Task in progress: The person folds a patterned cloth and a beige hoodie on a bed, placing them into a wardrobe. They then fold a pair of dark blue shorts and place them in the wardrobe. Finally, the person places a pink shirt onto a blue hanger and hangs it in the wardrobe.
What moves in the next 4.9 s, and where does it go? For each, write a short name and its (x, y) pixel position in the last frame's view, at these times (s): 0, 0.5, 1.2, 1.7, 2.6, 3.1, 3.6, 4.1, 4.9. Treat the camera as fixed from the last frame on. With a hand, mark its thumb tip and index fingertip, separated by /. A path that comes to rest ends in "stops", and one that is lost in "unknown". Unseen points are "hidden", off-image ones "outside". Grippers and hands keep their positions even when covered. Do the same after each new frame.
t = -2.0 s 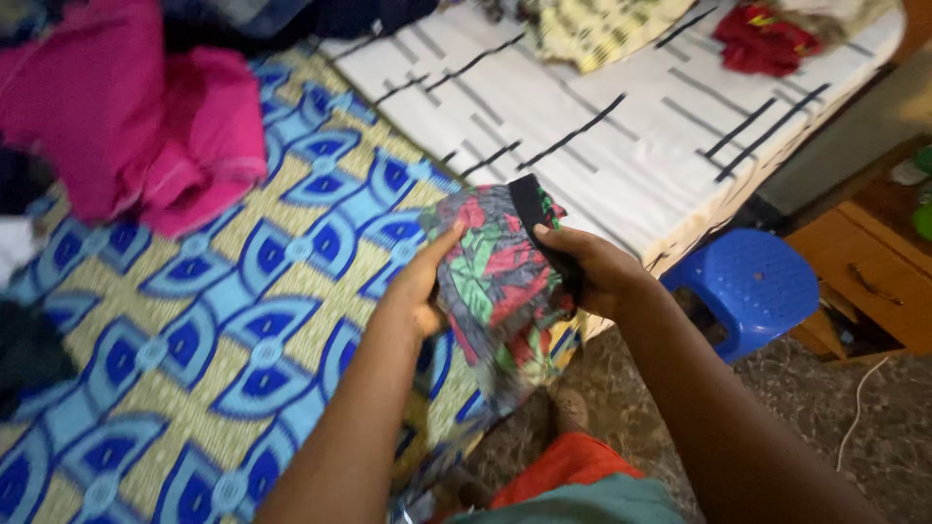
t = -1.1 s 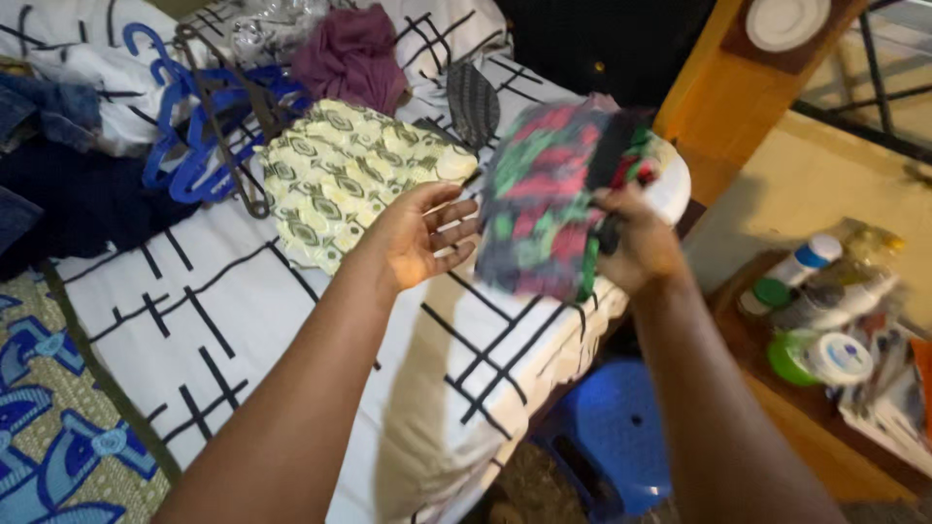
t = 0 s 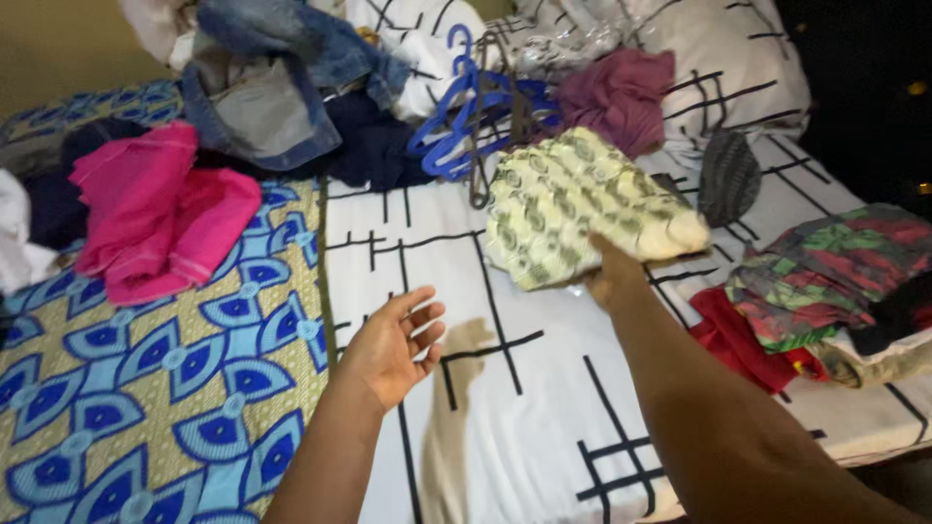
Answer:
cream cloth with olive wavy pattern: (582, 207) (403, 312) (261, 421) (242, 433) (185, 467) (183, 471) (178, 471) (206, 431) (178, 474)
left hand: (416, 294)/(430, 293) (290, 320)/(346, 305) (184, 389)/(191, 382) (171, 430)/(187, 435) (103, 474)/(131, 456) (108, 478)/(128, 463) (119, 477)/(117, 435) (247, 513)/(227, 406) (74, 480)/(129, 460)
right hand: (591, 231)/(592, 230) (350, 402)/(368, 324) (340, 354)/(384, 332) (301, 358)/(341, 343) (248, 411)/(330, 378) (236, 433)/(282, 428) (220, 435)/(245, 405) (267, 391)/(262, 397) (238, 415)/(251, 428)

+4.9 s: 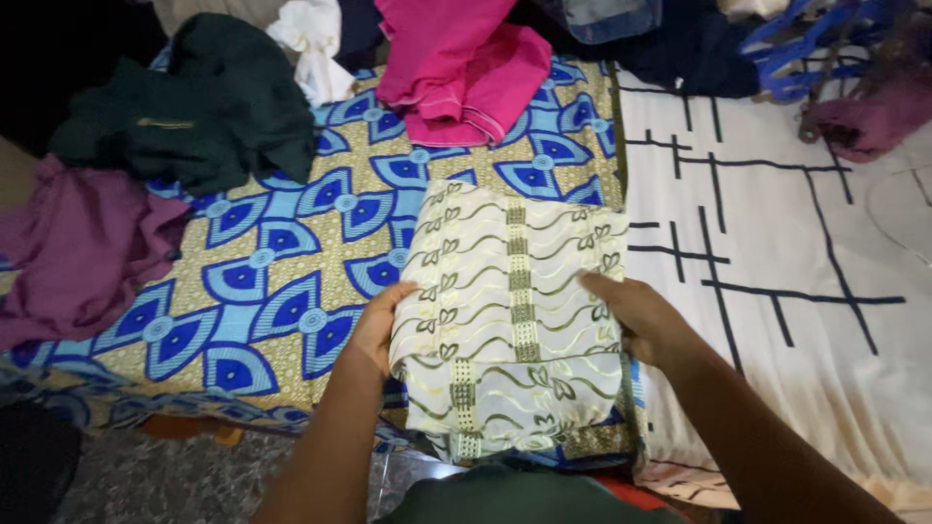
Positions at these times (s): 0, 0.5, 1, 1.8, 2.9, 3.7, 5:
cream cloth with olive wavy pattern: (513, 313) (538, 275) (613, 265) (633, 252) (571, 240) (614, 289) hidden
left hand: (419, 286)/(448, 285) (509, 271)/(543, 274) (559, 266)/(614, 248) (524, 190)/(562, 189) (473, 172)/(535, 149) (539, 246)/(566, 247) unknown
right hand: (582, 278)/(569, 294) (602, 278)/(652, 238) (633, 261)/(555, 273) (704, 171)/(641, 168) (600, 219)/(581, 213) (714, 206)/(661, 197) unknown

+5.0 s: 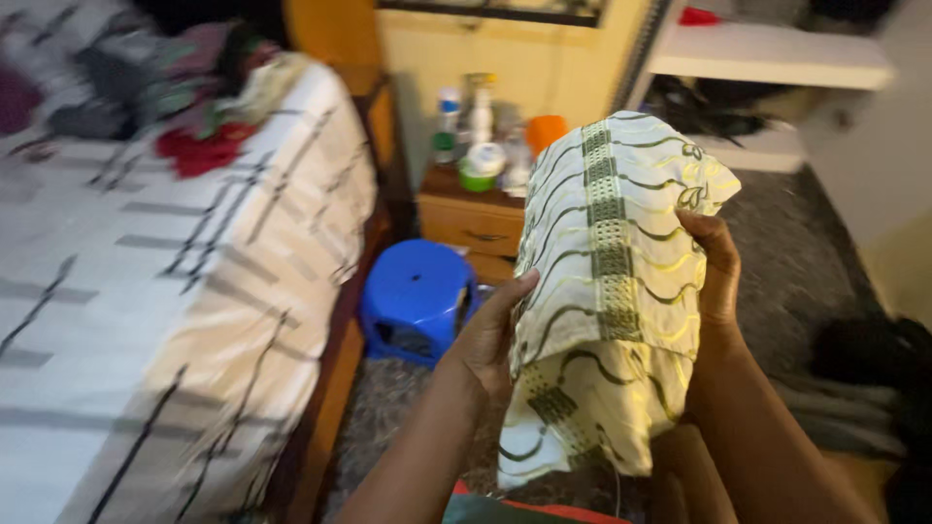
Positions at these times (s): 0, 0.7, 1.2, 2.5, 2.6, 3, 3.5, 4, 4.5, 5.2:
cream cloth with olive wavy pattern: (612, 284) (772, 85) (868, 41) outside outside (826, 61) (861, 11) (848, 12) (848, 12) hidden
left hand: (529, 275)/(569, 278) (746, 61)/(772, 71) outside/(880, 5) outside outside outside/(832, 11) outside outside outside outside/(931, 38)
right hand: (689, 219)/(630, 193) (834, 93)/(802, 119) outside/(890, 42) outside outside (841, 71)/(836, 82) (860, 40)/(861, 51) outside outside (876, 5)/(875, 0)

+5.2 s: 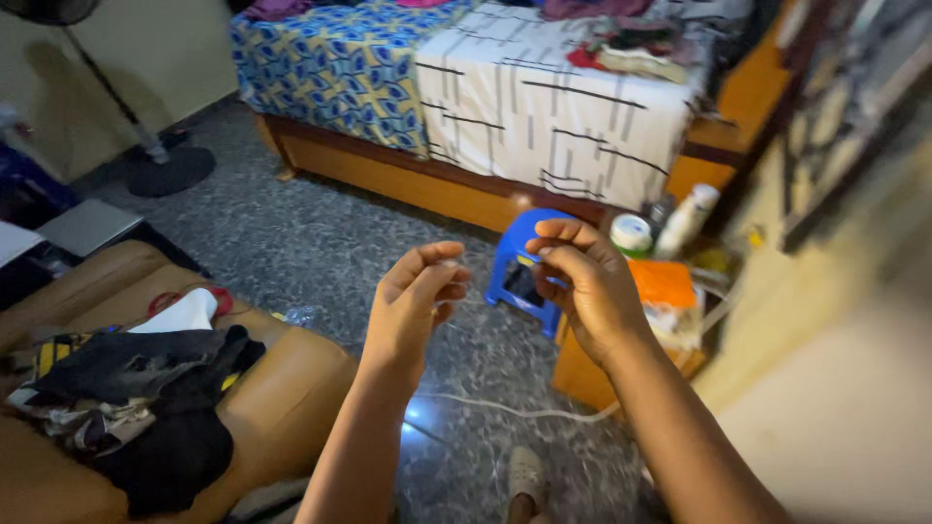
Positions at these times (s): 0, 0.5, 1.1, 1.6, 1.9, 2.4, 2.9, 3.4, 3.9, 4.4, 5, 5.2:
left hand: (447, 266)/(455, 251) (366, 110)/(372, 106) (272, 8)/(273, 4) outside outside outside outside outside outside outside outside outside
right hand: (548, 249)/(544, 231) (464, 95)/(461, 86) (346, 6)/(344, 1) outside outside outside outside outside outside outside outside outside

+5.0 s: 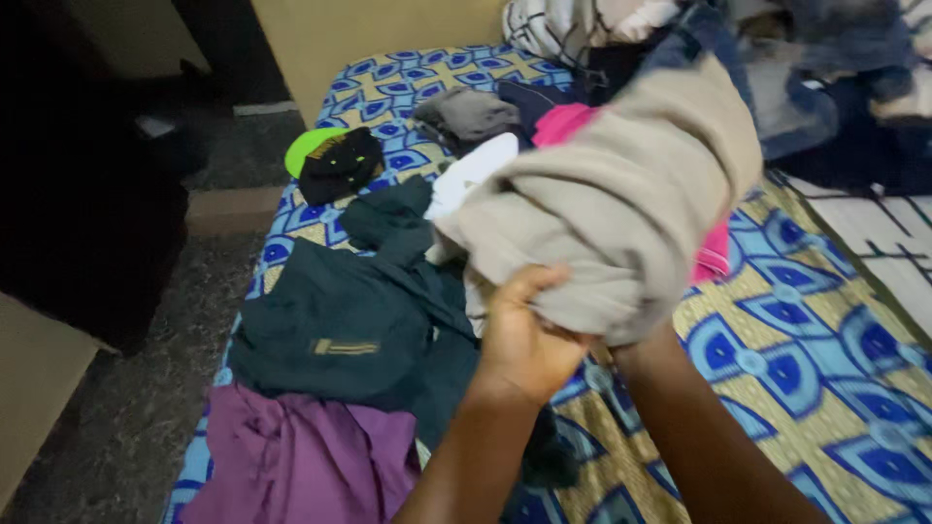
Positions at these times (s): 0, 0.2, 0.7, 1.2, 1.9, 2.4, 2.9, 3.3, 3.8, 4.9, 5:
beige sweatpants: (612, 211) (740, 300) outside outside outside outside outside outside outside outside outside
left hand: (552, 272)/(569, 243) (661, 426)/(695, 384) (913, 372)/(917, 381) outside/(919, 374) outside outside (752, 399)/(750, 356) (744, 446)/(728, 440) (701, 521)/(711, 511) (682, 523)/outside (689, 520)/outside
right hand: (629, 214)/(577, 211) (713, 274)/(661, 269) outside outside outside outside outside outside outside outside outside

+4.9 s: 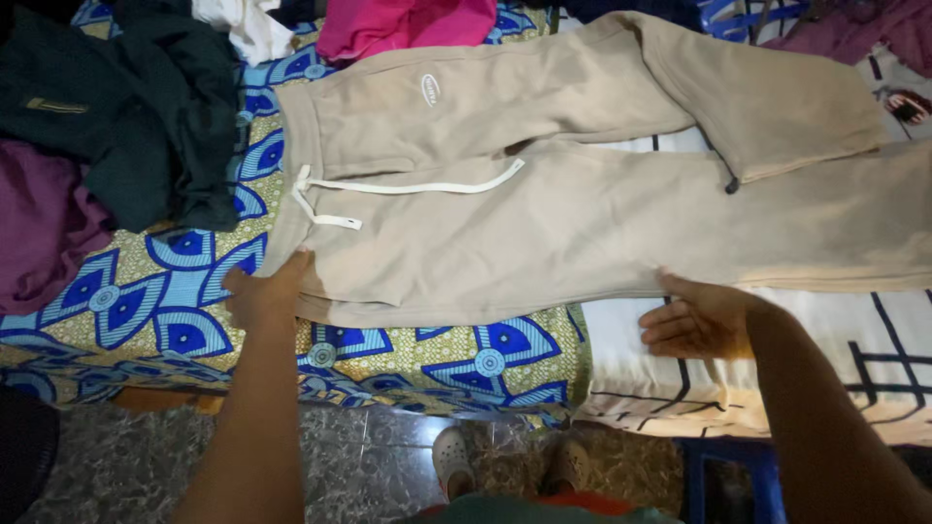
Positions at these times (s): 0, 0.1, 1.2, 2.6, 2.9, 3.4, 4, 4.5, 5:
beige sweatpants: (546, 196) (553, 198) (542, 212) (535, 206) (625, 226) (669, 267) (587, 247) (593, 228) (464, 247)
left hand: (306, 255)/(237, 274) (314, 255)/(255, 287) (594, 308)/(617, 281) (645, 148)/(654, 165) (582, 198)/(612, 188) (606, 286)/(613, 277) (569, 275)/(569, 279) (528, 262)/(537, 271) (329, 213)/(338, 207)
right hand: (663, 272)/(645, 322) (687, 250)/(655, 274) outside/(910, 268) (856, 361)/(834, 342) (865, 342)/(863, 352) outside outside (620, 294)/(611, 267) (368, 138)/(396, 100)

